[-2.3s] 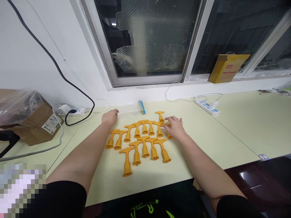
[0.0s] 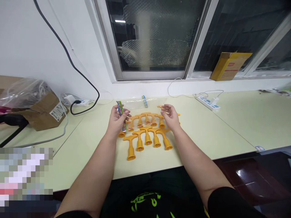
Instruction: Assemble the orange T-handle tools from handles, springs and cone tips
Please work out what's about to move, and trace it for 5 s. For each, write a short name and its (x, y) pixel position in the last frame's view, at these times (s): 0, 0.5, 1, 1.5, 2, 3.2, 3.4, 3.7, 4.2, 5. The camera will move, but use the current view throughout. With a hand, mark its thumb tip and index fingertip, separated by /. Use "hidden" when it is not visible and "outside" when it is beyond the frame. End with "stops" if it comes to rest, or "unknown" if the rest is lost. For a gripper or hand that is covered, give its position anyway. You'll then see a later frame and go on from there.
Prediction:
clear plastic bag with colorful header: (141, 116) (142, 117) (145, 122) (144, 120) (142, 123) (149, 127) (148, 124) (146, 124) (137, 114) (135, 115)
left hand: (129, 112)/(123, 107) (128, 110)/(123, 108) (131, 112)/(128, 110) (128, 110)/(126, 109) (131, 113)/(129, 113) (134, 113)/(135, 111) (132, 111)/(140, 111) (137, 113)/(141, 111) (125, 110)/(127, 108) (117, 112)/(128, 108)
right hand: (162, 111)/(164, 106) (160, 114)/(161, 116) (157, 127)/(147, 122) (174, 116)/(154, 110) (158, 127)/(152, 123) (145, 131)/(140, 119) (147, 126)/(148, 108) (148, 125)/(143, 116) (156, 118)/(155, 107) (154, 123)/(151, 122)

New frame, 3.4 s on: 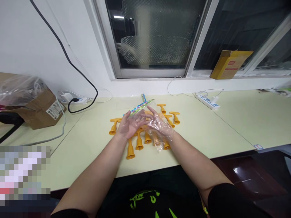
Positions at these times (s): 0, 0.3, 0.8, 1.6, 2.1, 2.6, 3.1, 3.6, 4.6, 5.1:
clear plastic bag with colorful header: (148, 123) (146, 122) (136, 113) (135, 113) (133, 112) (134, 112) (136, 112) (139, 112) (131, 110) (128, 109)
orange T-handle tool: (176, 117) (176, 117) (176, 117) (176, 117) (176, 118) (172, 110) (150, 114) (144, 116) (125, 113) (124, 113)
orange T-handle tool: (170, 121) (170, 121) (170, 121) (170, 121) (170, 121) (170, 121) (170, 121) (170, 121) (172, 121) (161, 114)
left hand: (132, 109)/(139, 109) (137, 111)/(141, 109) (125, 108)/(127, 107) (116, 110)/(127, 106) (114, 111)/(119, 107) (114, 110)/(121, 106) (116, 109)/(123, 106) (123, 110)/(134, 106) (116, 113)/(120, 107) (112, 113)/(117, 106)
right hand: (147, 125)/(148, 106) (148, 124)/(143, 114) (156, 116)/(155, 105) (154, 121)/(151, 120) (174, 117)/(177, 113) (174, 108)/(177, 103) (157, 115)/(158, 112) (151, 119)/(153, 112) (170, 120)/(172, 115) (166, 110)/(170, 107)

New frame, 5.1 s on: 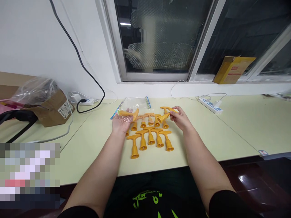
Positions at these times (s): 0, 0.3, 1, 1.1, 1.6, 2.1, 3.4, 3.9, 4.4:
clear plastic bag with colorful header: (133, 111) (135, 112) (143, 114) (143, 114) (145, 114) (144, 113) (135, 113) (135, 112) (143, 113)
orange T-handle tool: (129, 114) (132, 115) (143, 120) (143, 120) (145, 119) (143, 117) hidden hidden hidden
orange T-handle tool: (165, 116) (157, 113) (151, 115) (150, 114) (151, 114) (146, 114) hidden hidden hidden
orange T-handle tool: (168, 140) (168, 140) (168, 140) (168, 140) (168, 140) (168, 140) (169, 139) (163, 112) (149, 114)
left hand: (117, 114)/(123, 108) (119, 113)/(125, 108) (129, 112)/(134, 109) (130, 112)/(134, 109) (137, 112)/(141, 111) (134, 111)/(141, 110) (128, 112)/(132, 110) (127, 111)/(132, 108) (139, 113)/(145, 111)
right hand: (170, 112)/(173, 110) (165, 114)/(170, 111) (155, 117)/(156, 116) (157, 115)/(157, 117) (155, 116)/(155, 113) (153, 118)/(155, 117) (167, 131)/(168, 129) (168, 114)/(167, 114) (156, 117)/(158, 113)

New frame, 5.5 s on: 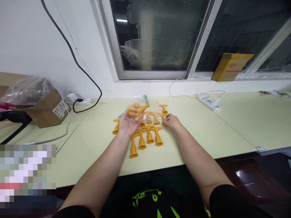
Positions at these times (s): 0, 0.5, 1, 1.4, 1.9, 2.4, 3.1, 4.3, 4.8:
clear plastic bag with colorful header: (137, 112) (135, 111) (136, 111) (136, 111) (137, 111) (140, 112) (139, 113) (138, 115) (141, 116)
orange T-handle tool: (164, 119) (169, 108) (165, 110) (157, 111) (154, 113) (147, 115) (144, 118) (142, 116) (137, 117)
left hand: (127, 112)/(133, 108) (127, 111)/(133, 105) (127, 111)/(135, 106) (127, 111)/(134, 106) (128, 112)/(134, 107) (130, 112)/(137, 109) (137, 113)/(142, 112) (142, 115)/(142, 112) (132, 111)/(139, 109)
right hand: (163, 122)/(166, 118) (170, 111)/(169, 109) (166, 111)/(167, 109) (161, 116)/(160, 111) (161, 112)/(156, 112) (156, 117)/(151, 117) (147, 118)/(147, 119) (148, 119)/(145, 117) (158, 113)/(154, 112)

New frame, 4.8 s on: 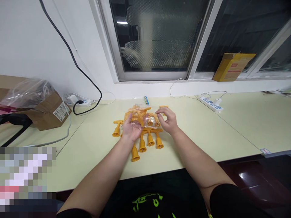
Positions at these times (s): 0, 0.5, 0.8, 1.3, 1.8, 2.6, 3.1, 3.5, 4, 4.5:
clear plastic bag with colorful header: (142, 118) (140, 118) (140, 119) (139, 118) (134, 115) (131, 113) (132, 116) (130, 114) (133, 114) (137, 116)
orange T-handle tool: (164, 108) (165, 110) (168, 112) (164, 116) (151, 112) (149, 110) (156, 109) (148, 112) stops
left hand: (132, 113)/(140, 110) (131, 113)/(138, 110) (133, 114)/(139, 112) (132, 114)/(136, 111) (132, 113)/(136, 110) (135, 114)/(136, 111) (131, 114)/(132, 112) (130, 114)/(133, 111) (137, 115)/(138, 112) (144, 118)/(144, 116)
right hand: (159, 114)/(155, 113) (165, 114)/(166, 113) (169, 115)/(172, 114) (169, 110)/(168, 107) (157, 114)/(157, 110) (154, 115)/(156, 110) (161, 113)/(163, 107) (156, 114)/(156, 112) (152, 114)/(153, 108) (154, 112)/(153, 113)

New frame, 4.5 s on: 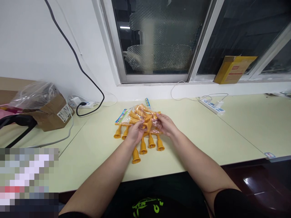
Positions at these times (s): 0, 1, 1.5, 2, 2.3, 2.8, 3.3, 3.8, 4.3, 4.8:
clear plastic bag with colorful header: (139, 118) (138, 117) (138, 116) (143, 114) (144, 124) (151, 119) (150, 113) (149, 117) (155, 120) (149, 121)
orange T-handle tool: (150, 113) (149, 112) (148, 112) (154, 109) (156, 109) (161, 110) (167, 111) stops
left hand: (145, 120)/(145, 118) (144, 120)/(145, 117) (140, 118)/(143, 115) (119, 116)/(138, 110) (124, 113)/(137, 113) (136, 116)/(142, 112) (143, 118)/(139, 117) (137, 115)/(134, 115) (144, 118)/(139, 112) (138, 115)/(140, 115)
right hand: (155, 114)/(154, 115) (156, 113)/(156, 119) (156, 114)/(152, 118) (165, 108)/(166, 110) (163, 109)/(164, 110) (167, 100)/(169, 102) (159, 102)/(161, 103) (161, 104)/(162, 105) (159, 100)/(158, 100) (167, 105)/(166, 101)

